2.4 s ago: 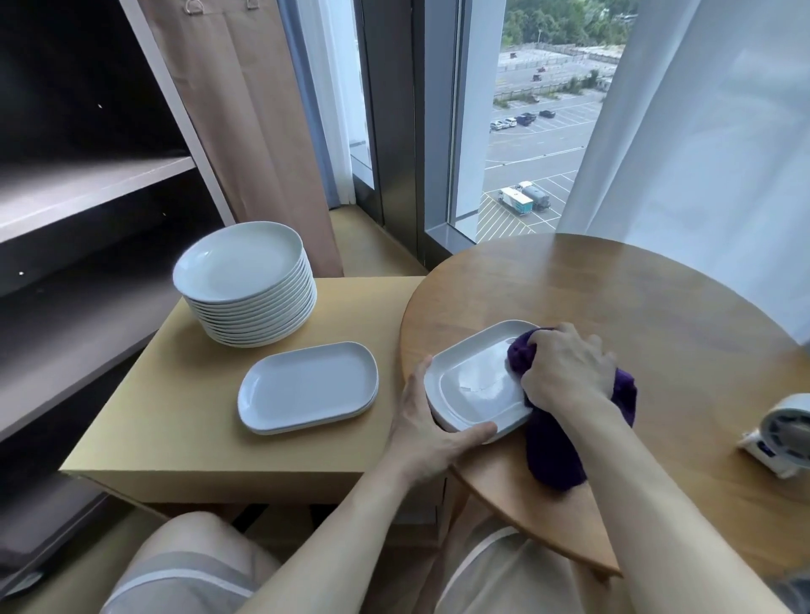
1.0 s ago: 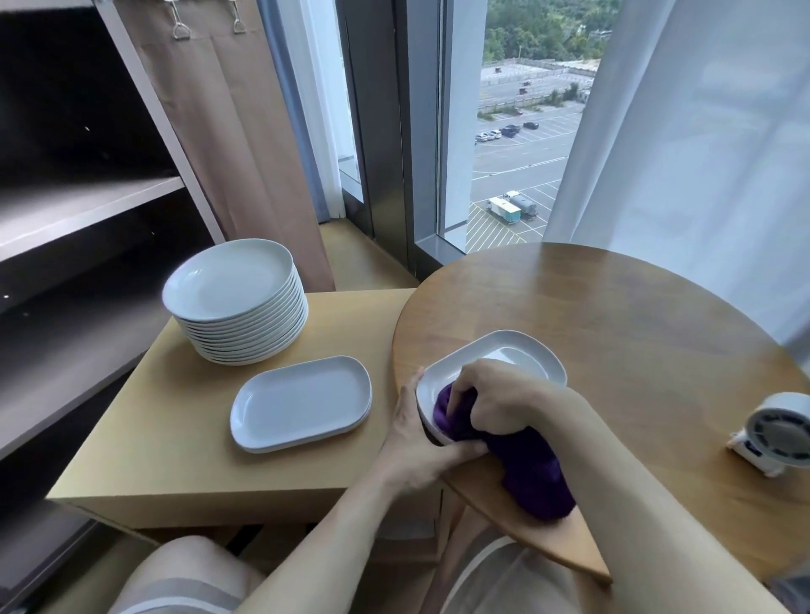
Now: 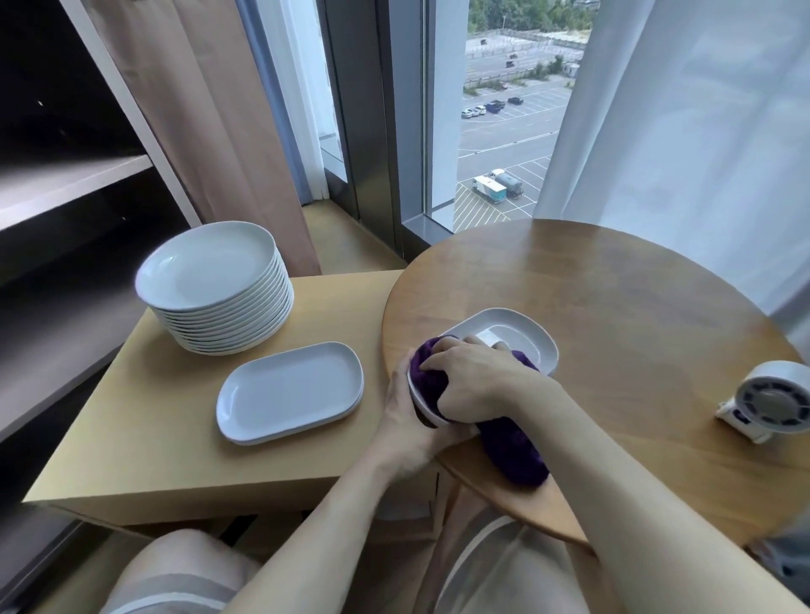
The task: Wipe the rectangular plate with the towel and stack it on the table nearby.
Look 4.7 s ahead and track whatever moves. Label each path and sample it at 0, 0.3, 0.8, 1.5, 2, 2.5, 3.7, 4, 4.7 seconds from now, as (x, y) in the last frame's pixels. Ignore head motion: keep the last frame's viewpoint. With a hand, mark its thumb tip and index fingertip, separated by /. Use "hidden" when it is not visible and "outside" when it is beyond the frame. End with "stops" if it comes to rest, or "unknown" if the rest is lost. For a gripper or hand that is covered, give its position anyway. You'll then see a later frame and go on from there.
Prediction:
purple towel: (496, 430) (515, 419) (512, 376) (493, 432) (530, 403) (482, 443) (543, 420) (540, 416) (552, 357)
left hand: (482, 430)/(424, 344) (484, 431)/(424, 347) (479, 426)/(417, 347) (478, 435)/(417, 344) (476, 435)/(413, 345) (466, 438)/(416, 346) (475, 430)/(442, 395) (473, 427)/(442, 410) (475, 364)/(452, 379)
right hand: (453, 397)/(429, 386) (498, 401)/(455, 361) (504, 325)/(505, 310) (457, 402)/(440, 387) (506, 358)/(506, 338) (441, 392)/(444, 392) (527, 367)/(524, 355) (528, 364)/(524, 356) (564, 313)/(571, 295)

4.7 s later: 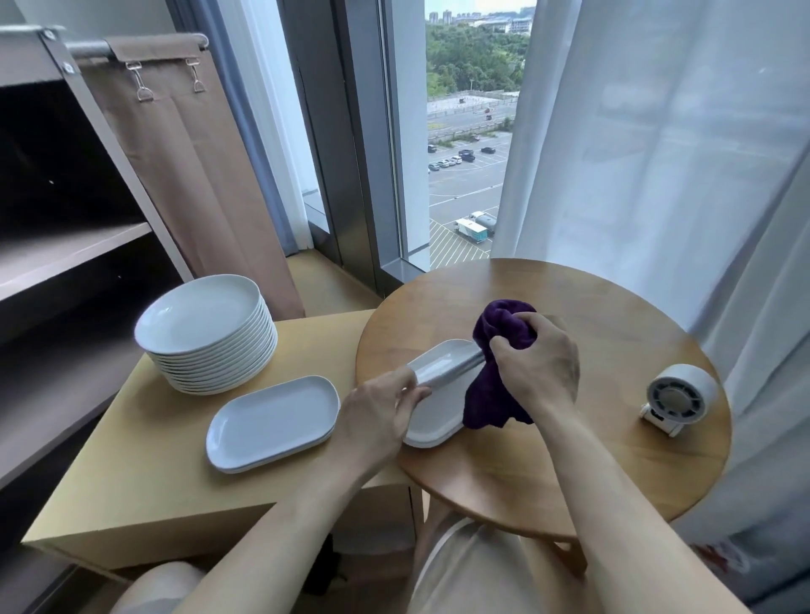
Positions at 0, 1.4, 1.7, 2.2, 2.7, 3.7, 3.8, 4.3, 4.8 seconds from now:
purple towel: (494, 373) (459, 405) (443, 419) (447, 456) (488, 416) (473, 439) (484, 431) (479, 406) (427, 406)
white rectangular plate: (439, 371) (432, 389) (430, 393) (430, 394) (429, 389) (429, 388) (429, 389) (413, 387) (417, 377)
left hand: (426, 382)/(409, 396) (374, 378)/(380, 403) (376, 380)/(381, 407) (368, 392)/(381, 416) (374, 374)/(375, 403) (373, 376)/(378, 403) (373, 376)/(381, 395) (384, 390)/(377, 368) (395, 379)/(388, 348)
right hand: (499, 336)/(505, 321) (429, 370)/(446, 354) (411, 384)/(410, 364) (404, 429)/(388, 408) (469, 382)/(461, 363) (450, 399)/(447, 382) (462, 391)/(461, 373) (466, 366)/(464, 343) (404, 375)/(389, 338)

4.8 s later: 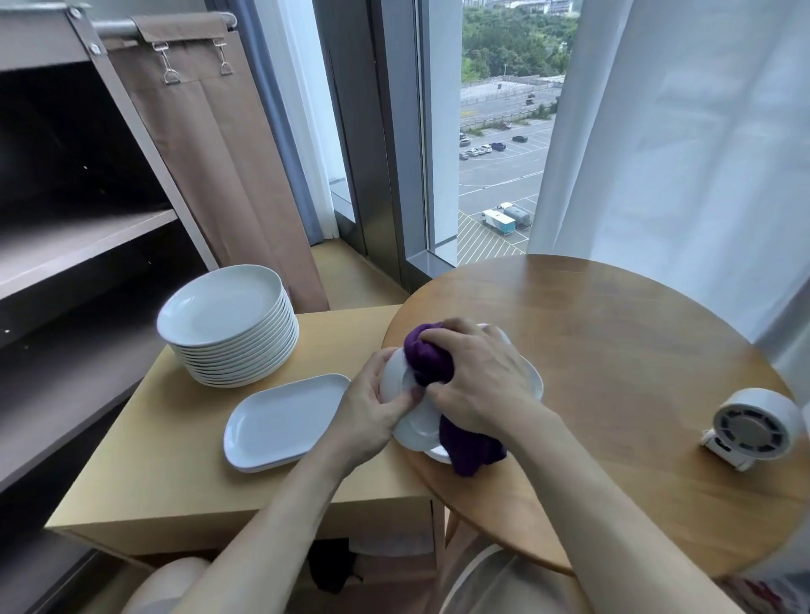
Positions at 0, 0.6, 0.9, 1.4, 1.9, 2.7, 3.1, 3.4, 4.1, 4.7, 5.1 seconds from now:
purple towel: (457, 418) (485, 415) (496, 430) (489, 491) (461, 488) (446, 486) (434, 456) (474, 442) (396, 465) (476, 428) (470, 432)
white rectangular plate: (447, 385) (445, 390) (439, 394) (439, 402) (443, 398) (444, 392) (446, 393) (445, 399) (414, 371) (407, 403) (377, 407)
left hand: (422, 386)/(415, 352) (421, 393)/(409, 363) (412, 397)/(400, 374) (406, 401)/(397, 389) (392, 391)/(412, 388) (367, 380)/(419, 383) (366, 375)/(419, 374) (420, 408)/(410, 394) (376, 391)/(378, 390) (370, 410)/(364, 386) (347, 423)/(332, 398)
right hand: (432, 382)/(417, 341) (479, 369)/(475, 323) (487, 387)/(485, 352) (453, 453)/(456, 410) (426, 438)/(431, 410) (406, 438)/(387, 421) (416, 398)/(408, 378) (466, 389)/(464, 378) (373, 428)/(392, 400) (470, 377)/(477, 350) (462, 381)/(467, 354)

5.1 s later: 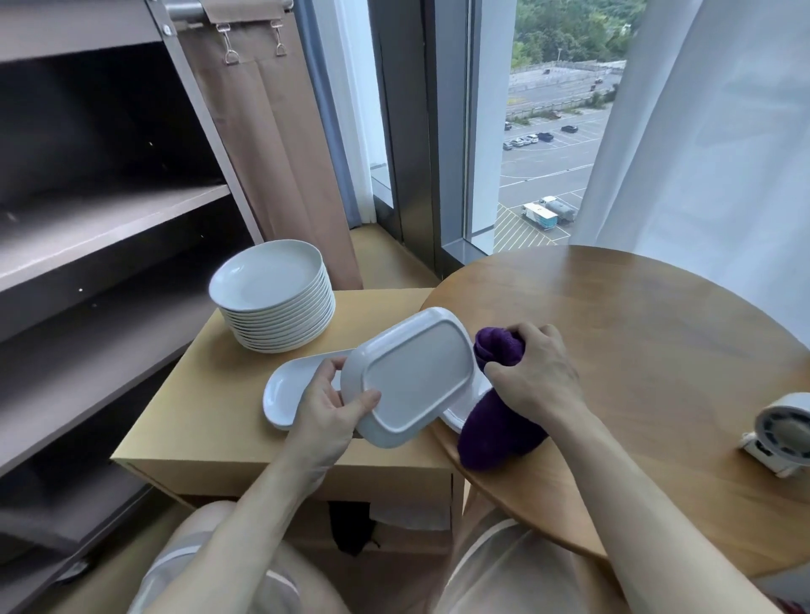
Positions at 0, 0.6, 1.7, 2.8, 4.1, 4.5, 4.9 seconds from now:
purple towel: (496, 411) (473, 424) (511, 411) (525, 409) (490, 446) (541, 448) (552, 433)
white rectangular plate: (409, 376) (356, 377) (329, 382) stops
left hand: (379, 390)/(366, 365) (319, 403)/(320, 397) (321, 435)/(323, 390) (435, 405)/(431, 354) (453, 389)/(436, 353) (447, 397)/(438, 354) (445, 402)/(436, 357)
right hand: (492, 362)/(499, 337) (464, 381)/(466, 349) (505, 362)/(509, 338) (524, 357)/(534, 344) (462, 403)/(445, 402) (511, 405)/(502, 405) (516, 379)/(516, 370)

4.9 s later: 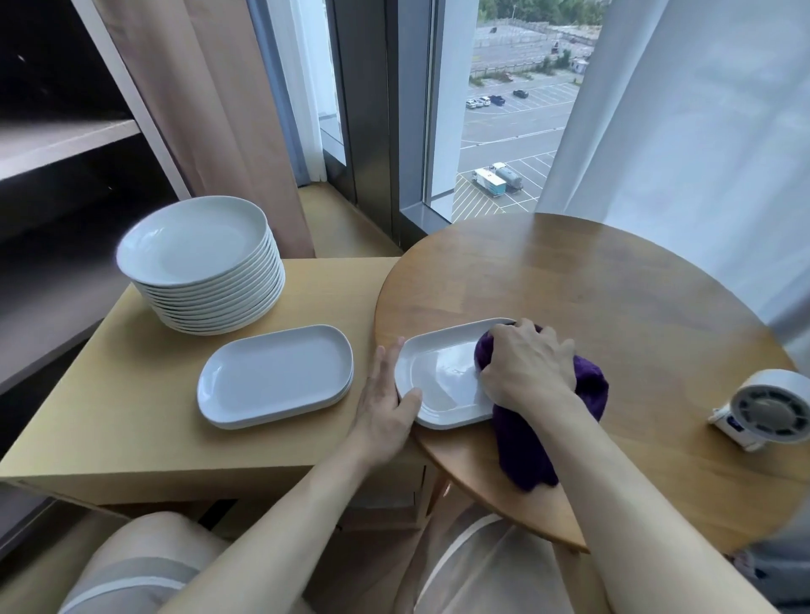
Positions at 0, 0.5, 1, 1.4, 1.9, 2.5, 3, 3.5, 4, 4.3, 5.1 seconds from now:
purple towel: (532, 418) (482, 433) (516, 444) (545, 422) (496, 384) (506, 418) (517, 447) (473, 441) (517, 422) (529, 455) (501, 424)
left hand: (418, 389)/(406, 338) (433, 382)/(406, 333) (420, 383)/(407, 338) (410, 388)/(405, 342) (409, 383)/(403, 342) (409, 388)/(408, 338) (413, 372)/(411, 338) (408, 359)/(408, 333) (402, 381)/(406, 339) stops
right hand: (495, 361)/(493, 351) (435, 383)/(406, 371) (482, 392)/(455, 402) (529, 368)/(497, 364) (423, 374)/(422, 355) (487, 360)/(480, 346) (456, 400)/(474, 403) (429, 381)/(402, 368) (492, 360)/(502, 351) (486, 386)/(490, 392) (489, 364)/(473, 352)

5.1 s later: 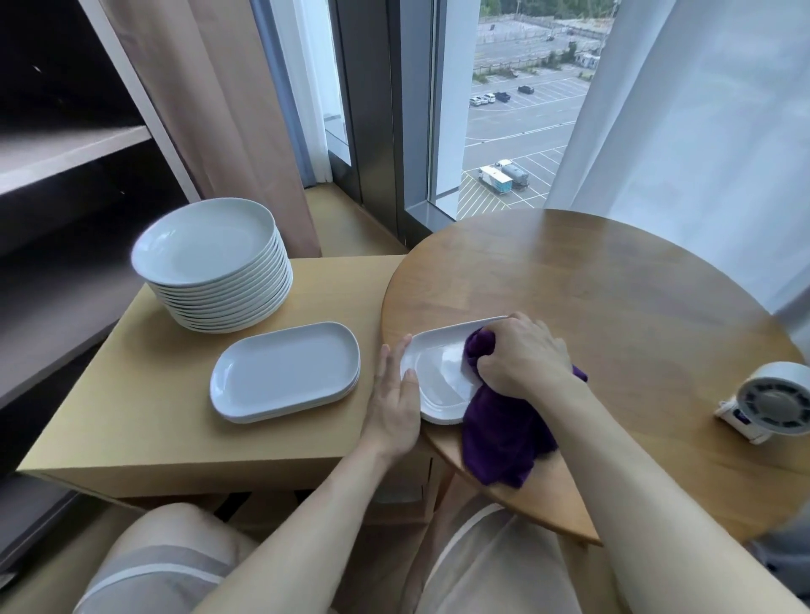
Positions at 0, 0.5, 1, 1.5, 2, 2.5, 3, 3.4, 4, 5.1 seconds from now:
purple towel: (504, 415) (539, 409) (545, 406) (550, 398) (551, 355) (546, 338) (495, 361) (510, 355) (531, 365) (446, 392)
white rectangular plate: (472, 367) (479, 369) (490, 366) (483, 366) (485, 359) (484, 348) (472, 337) (476, 347) (468, 336) (396, 302)
left hand: (409, 370)/(409, 337) (458, 390)/(413, 333) (465, 421)/(450, 334) (468, 415)/(446, 379) (464, 357)/(424, 390) (460, 304)/(443, 355) (450, 372)/(460, 321) (455, 374)/(466, 323) (441, 380)/(445, 337) (386, 315)/(395, 308)
right hand: (491, 357)/(476, 345) (532, 348)/(527, 345) (543, 341)/(541, 345) (547, 336)/(542, 337) (583, 301)/(573, 295) (575, 281)/(571, 264) (480, 328)/(452, 303) (502, 312)/(468, 276) (541, 329)/(519, 301) (422, 376)/(417, 347)

